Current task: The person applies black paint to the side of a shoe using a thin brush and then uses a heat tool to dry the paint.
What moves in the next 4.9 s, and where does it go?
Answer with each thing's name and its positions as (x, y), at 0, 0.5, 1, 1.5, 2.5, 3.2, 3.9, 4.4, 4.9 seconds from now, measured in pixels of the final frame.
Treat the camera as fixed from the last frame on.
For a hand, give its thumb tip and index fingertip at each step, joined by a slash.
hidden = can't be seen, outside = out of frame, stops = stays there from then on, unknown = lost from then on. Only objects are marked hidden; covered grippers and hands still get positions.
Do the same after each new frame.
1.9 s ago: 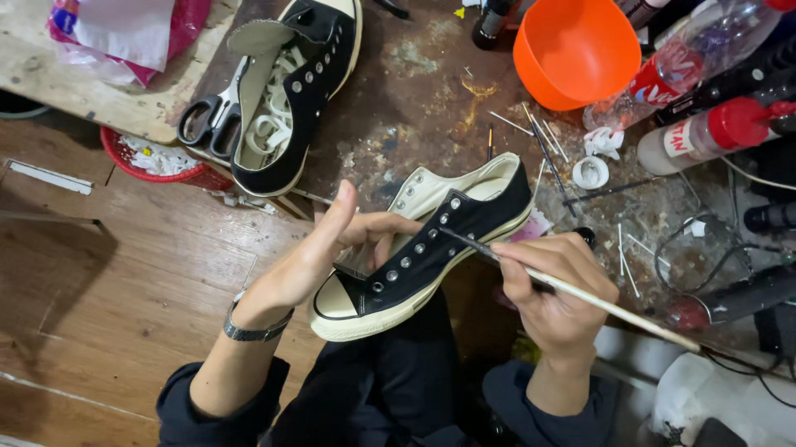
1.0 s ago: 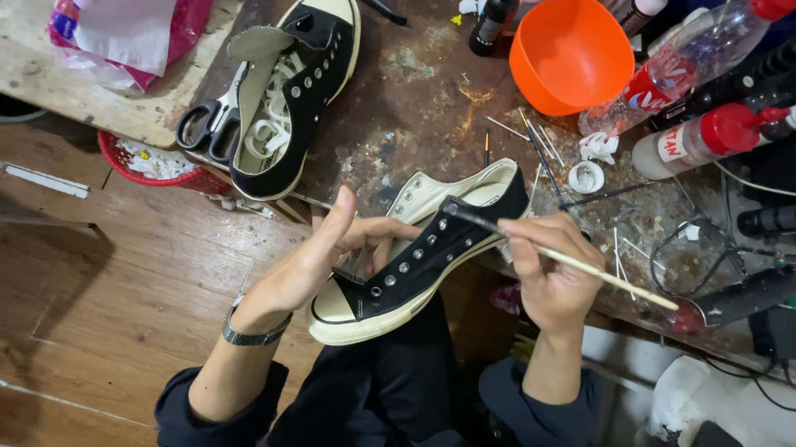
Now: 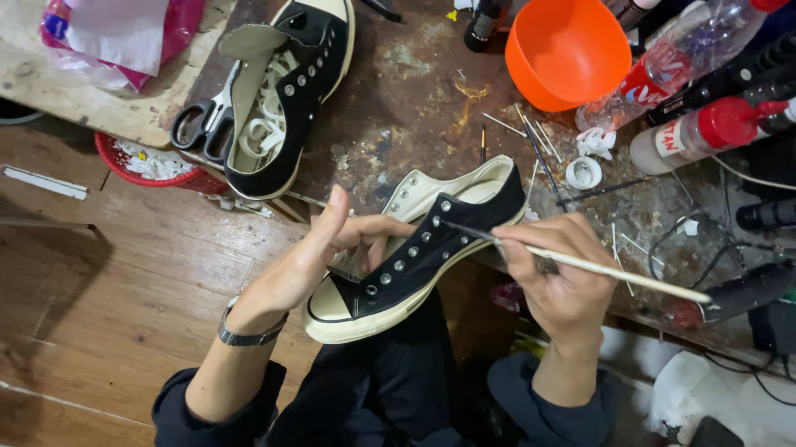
long paintbrush with pale wooden handle: (572, 261) (577, 259) (581, 267) (576, 267) (550, 304) (539, 310) (529, 315) (537, 312) (517, 317)
right hand: (506, 239)/(499, 233) (505, 237)/(500, 231) (511, 249)/(503, 241) (503, 246)/(495, 238) (480, 274)/(474, 263) (463, 284)/(462, 274) (459, 281)/(455, 275) (463, 278)/(459, 273) (443, 289)/(438, 279)

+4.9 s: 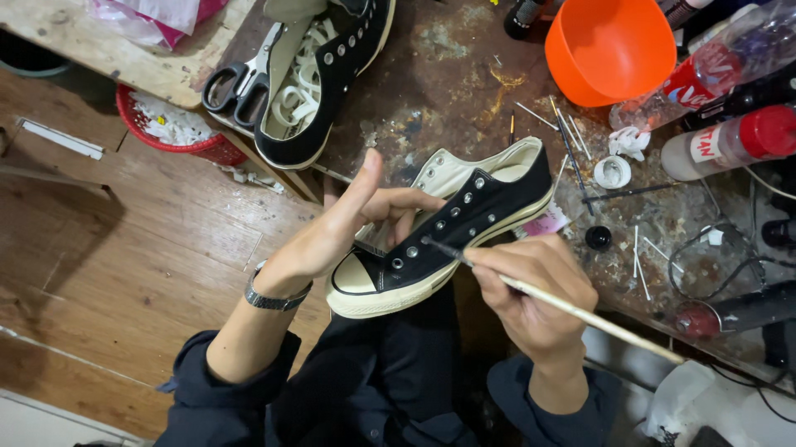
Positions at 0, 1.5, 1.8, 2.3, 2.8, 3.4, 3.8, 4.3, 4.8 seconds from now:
black canvas sneaker with cream sole: (442, 230) (438, 232) (450, 228) (467, 231) (440, 261) (437, 266) stops
long paintbrush with pale wooden handle: (553, 300) (530, 308) (704, 321) (606, 344) (612, 358) (555, 329) (551, 326) (548, 315) (548, 316)
left hand: (374, 157)/(450, 211) (370, 157)/(450, 214) (357, 157)/(445, 210) (342, 253)/(433, 225) (325, 292)/(426, 258) (327, 301)/(416, 274) (330, 303)/(426, 276) (325, 306)/(423, 278) (328, 306)/(414, 268)
right hand: (479, 266)/(473, 257) (455, 279)/(453, 273) (675, 289)/(651, 278) (606, 339)/(585, 323) (613, 350)/(591, 333) (500, 308)/(496, 308) (481, 306)/(476, 298) stops

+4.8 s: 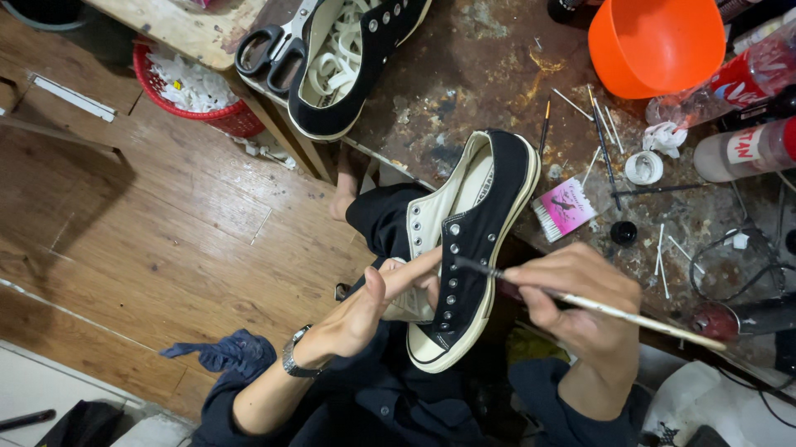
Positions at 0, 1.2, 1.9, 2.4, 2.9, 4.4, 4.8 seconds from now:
black canvas sneaker with cream sole: (471, 246) (474, 248) (405, 257) (390, 262) (460, 247) (485, 238) (485, 239)
long paintbrush with pale wooden handle: (588, 304) (671, 299) (733, 286) (722, 284) (678, 331) (538, 322) (548, 323)
left hand: (371, 278)/(448, 249) (371, 280)/(451, 244) (338, 300)/(342, 291) (356, 266)/(344, 272) (337, 293)/(414, 267) (374, 279)/(445, 247) (374, 281)/(445, 249)
right hand: (520, 286)/(510, 280) (600, 280)/(592, 258) (695, 257)/(683, 254) (684, 253)/(675, 249) (663, 303)/(661, 302) (517, 290)/(508, 279) (522, 293)/(510, 283)

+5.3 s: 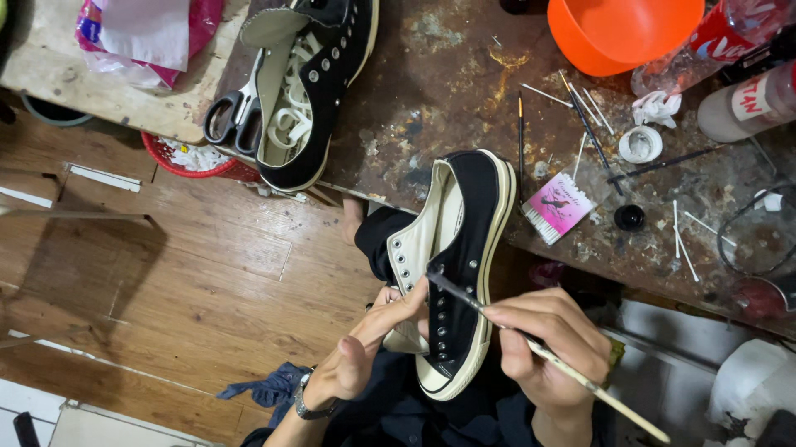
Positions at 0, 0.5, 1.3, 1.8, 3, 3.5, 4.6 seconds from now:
long paintbrush with pale wooden handle: (547, 356) (544, 346) (555, 345) (588, 333) (556, 329) (543, 321) (540, 322)
right hand: (505, 324)/(493, 312) (506, 319)/(496, 305) (516, 312)/(503, 301) (519, 302)/(503, 300) (521, 291)/(506, 287) (514, 298)/(505, 283) (516, 303)/(502, 289)

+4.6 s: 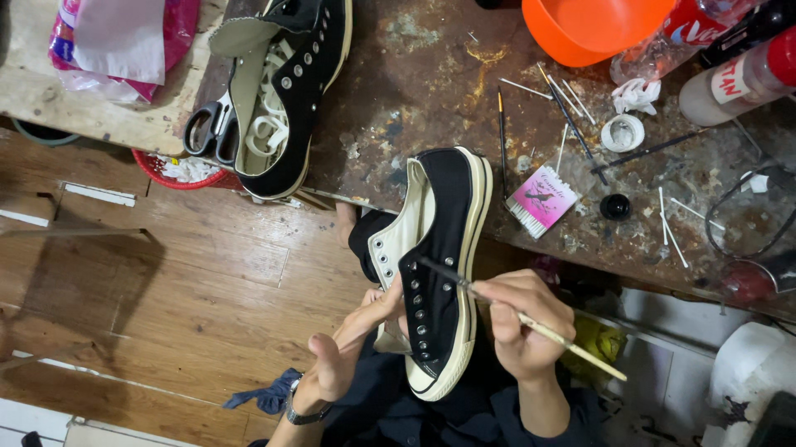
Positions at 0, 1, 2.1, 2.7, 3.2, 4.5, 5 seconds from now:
long paintbrush with pale wooden handle: (521, 318) (562, 310) (546, 323) (551, 301) (553, 292) (540, 301) (547, 289)
right hand: (496, 300)/(483, 286) (495, 286)/(482, 280) (486, 302)/(472, 292) (486, 282)/(472, 284) (495, 273)/(479, 277) (489, 286)/(469, 286) (500, 271)/(481, 266)

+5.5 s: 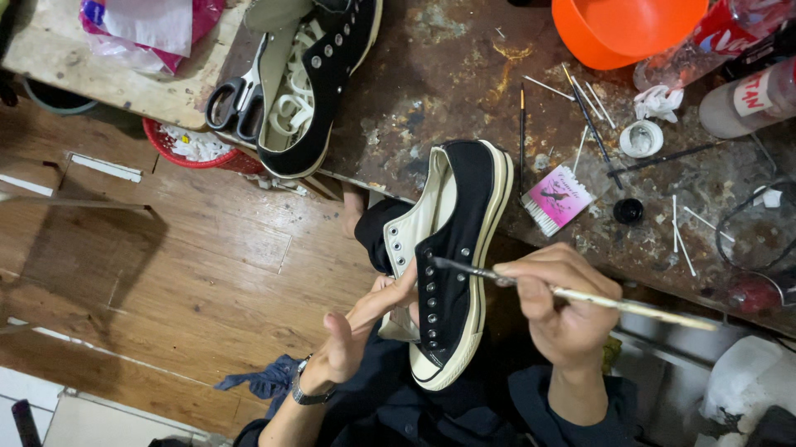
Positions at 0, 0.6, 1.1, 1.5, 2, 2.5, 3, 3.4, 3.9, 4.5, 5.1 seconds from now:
long paintbrush with pale wooden handle: (575, 294) (565, 286) (590, 275) (594, 276) (566, 282) (555, 292) (577, 263) (584, 275) (549, 330) (537, 339) (559, 383)
left hand: (329, 319)/(418, 270) (321, 310)/(416, 264) (325, 311)/(415, 267) (323, 306)/(416, 270) (324, 305)/(419, 269) (329, 304)/(422, 277) (336, 310)/(425, 283) (332, 306)/(426, 283) (328, 303)/(433, 280) (326, 308)/(424, 282) (324, 310)/(430, 282)
right hand: (519, 272)/(502, 269) (511, 265)/(497, 262) (542, 257)/(526, 252) (549, 252)/(533, 244) (492, 264)/(491, 263) (476, 257)/(495, 276) (506, 244)/(508, 249) (506, 254)/(509, 266) (484, 308)/(483, 313) (468, 302)/(484, 303) (481, 353)/(498, 358)

